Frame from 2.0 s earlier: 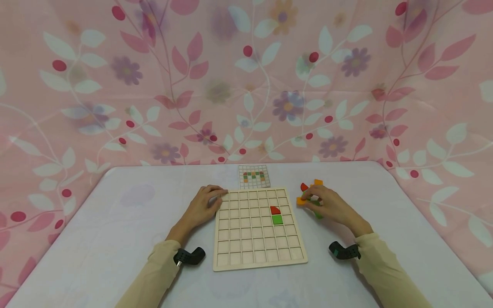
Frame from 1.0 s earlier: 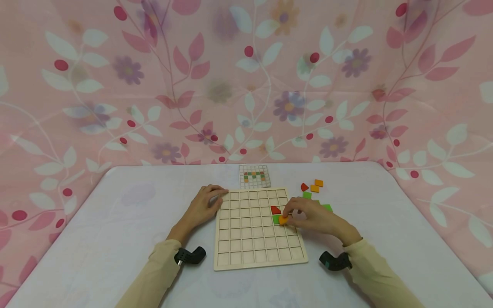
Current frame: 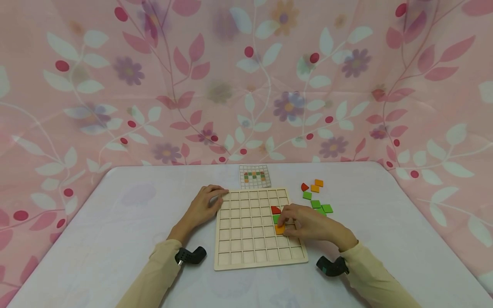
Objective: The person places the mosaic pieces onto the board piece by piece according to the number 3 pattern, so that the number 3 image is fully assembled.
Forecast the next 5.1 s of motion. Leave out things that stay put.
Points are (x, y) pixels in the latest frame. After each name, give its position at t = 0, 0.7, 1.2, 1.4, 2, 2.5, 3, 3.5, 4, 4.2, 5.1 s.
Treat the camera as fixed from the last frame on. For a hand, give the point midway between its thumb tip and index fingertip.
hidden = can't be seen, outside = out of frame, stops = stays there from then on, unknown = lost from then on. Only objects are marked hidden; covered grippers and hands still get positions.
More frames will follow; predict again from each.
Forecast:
green square tile: (320, 211) (320, 211) (320, 211) (320, 211) (320, 211) (320, 211) (320, 211) (319, 213) (320, 213) (321, 212) (308, 209)
right hand: (280, 233) (280, 233) (280, 233) (280, 233) (288, 222) (302, 211) (310, 213) (317, 214) (319, 215) (319, 215) (307, 212)

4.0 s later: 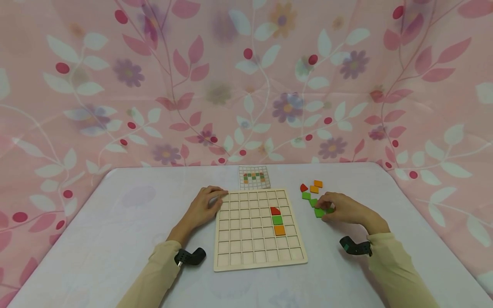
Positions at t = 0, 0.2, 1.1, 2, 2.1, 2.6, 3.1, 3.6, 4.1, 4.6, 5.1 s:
green square tile: (319, 213) (320, 213) (307, 209) (293, 211) (292, 210) (284, 208) (276, 209) (268, 210) stops
right hand: (319, 216) (318, 216) (306, 213) (291, 214) (290, 214) (282, 212) (274, 212) (265, 213) stops

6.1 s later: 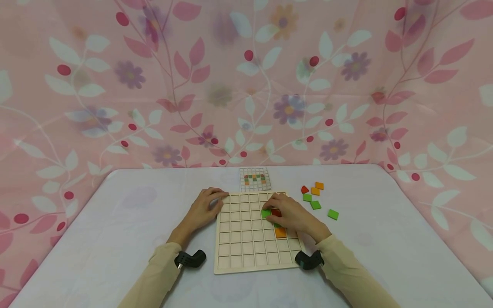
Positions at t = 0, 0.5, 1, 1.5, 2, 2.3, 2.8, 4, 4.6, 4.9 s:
orange square tile: (315, 191) (315, 191) (315, 191) (315, 191) (315, 190) (315, 191) (315, 191) (312, 189) (302, 189) (296, 189)
right hand: (263, 216) (272, 206) (301, 190) (314, 191) (315, 190) (315, 192) (314, 193) (311, 190) (301, 191) (295, 192)

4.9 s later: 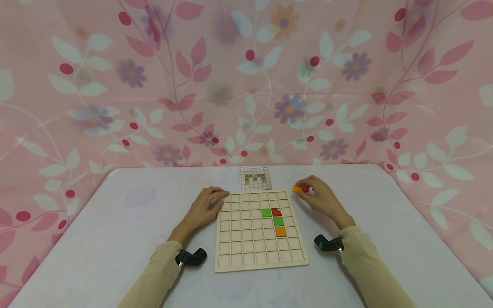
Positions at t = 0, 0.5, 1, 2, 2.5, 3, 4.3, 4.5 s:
orange square tile: (297, 188) (282, 193) (270, 201) (258, 211) stops
right hand: (295, 191) (281, 196) (267, 204) (256, 213) (254, 215) (254, 215) (256, 213) (258, 210)

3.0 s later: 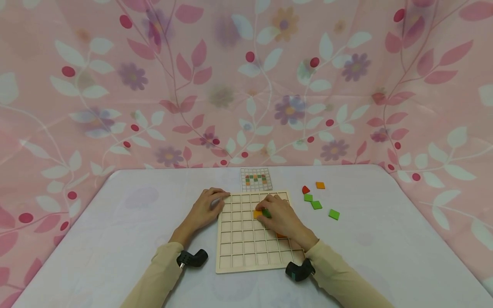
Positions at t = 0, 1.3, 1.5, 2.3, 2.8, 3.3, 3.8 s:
right hand: (255, 216) (257, 214) (259, 211) (276, 196) (287, 193) (302, 193) (318, 201)

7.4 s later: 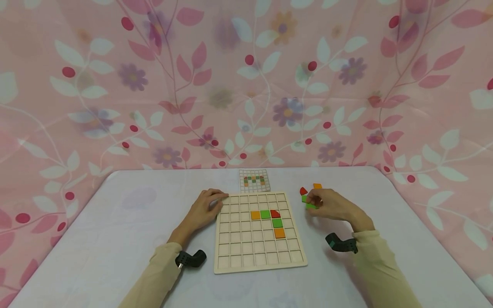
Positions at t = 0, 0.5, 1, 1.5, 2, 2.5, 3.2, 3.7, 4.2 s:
green square tile: (310, 207) (302, 207) (295, 208) (290, 206) (285, 208) (276, 210) (268, 217) (263, 221) (259, 224)
right hand: (308, 210) (299, 210) (292, 211) (287, 210) (282, 212) (273, 214) (264, 221) (259, 224) (255, 227)

